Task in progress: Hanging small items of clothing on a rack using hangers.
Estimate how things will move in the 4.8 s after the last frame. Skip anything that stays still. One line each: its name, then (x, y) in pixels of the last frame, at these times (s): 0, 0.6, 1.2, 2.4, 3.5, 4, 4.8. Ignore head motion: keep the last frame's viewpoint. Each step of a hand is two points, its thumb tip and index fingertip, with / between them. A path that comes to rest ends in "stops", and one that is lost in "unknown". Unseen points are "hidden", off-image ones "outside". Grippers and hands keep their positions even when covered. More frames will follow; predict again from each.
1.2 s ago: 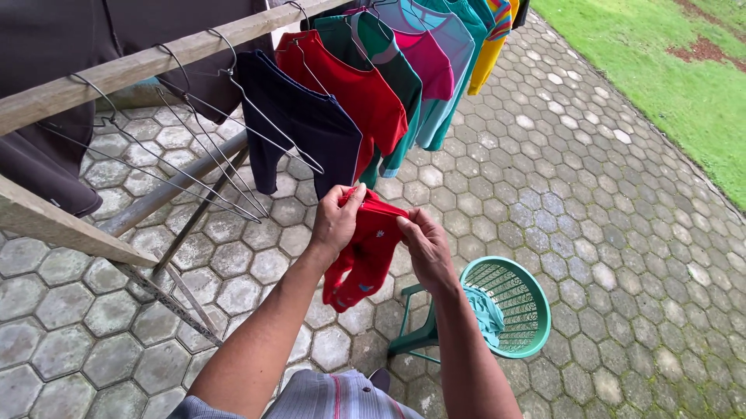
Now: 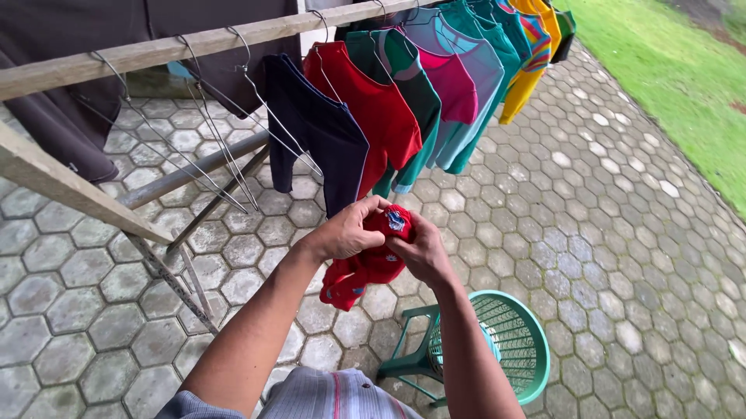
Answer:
small red patterned pants: (367, 258) (414, 251) (400, 250) (379, 235) (399, 241) (393, 252) (404, 248)
left hand: (383, 238)/(398, 217) (397, 220)/(399, 218) (403, 191)/(412, 202) (402, 205)/(408, 202) (392, 201)/(397, 196) (413, 198)/(405, 197) (391, 203)/(394, 196)
right hand: (387, 238)/(387, 213) (445, 218)/(442, 210) (432, 213)/(435, 203) (403, 211)/(401, 204) (430, 207)/(437, 212) (405, 222)/(413, 201) (425, 217)/(417, 211)

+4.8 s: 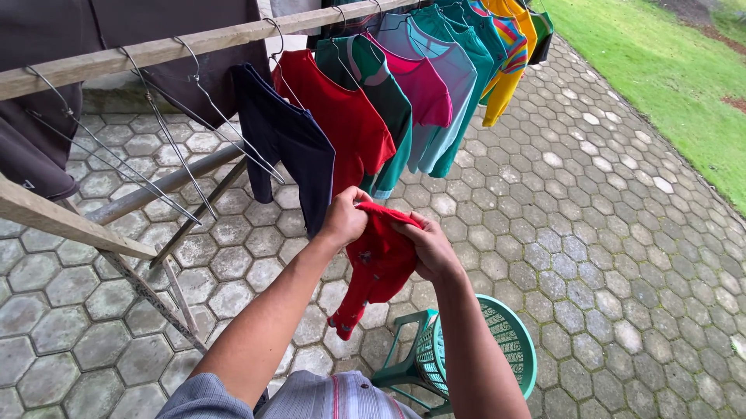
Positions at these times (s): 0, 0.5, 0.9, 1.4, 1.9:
left hand: (365, 210)/(368, 203) (380, 212)/(373, 209) (360, 210)/(367, 208) (381, 215)/(381, 210) (377, 217)/(371, 214)

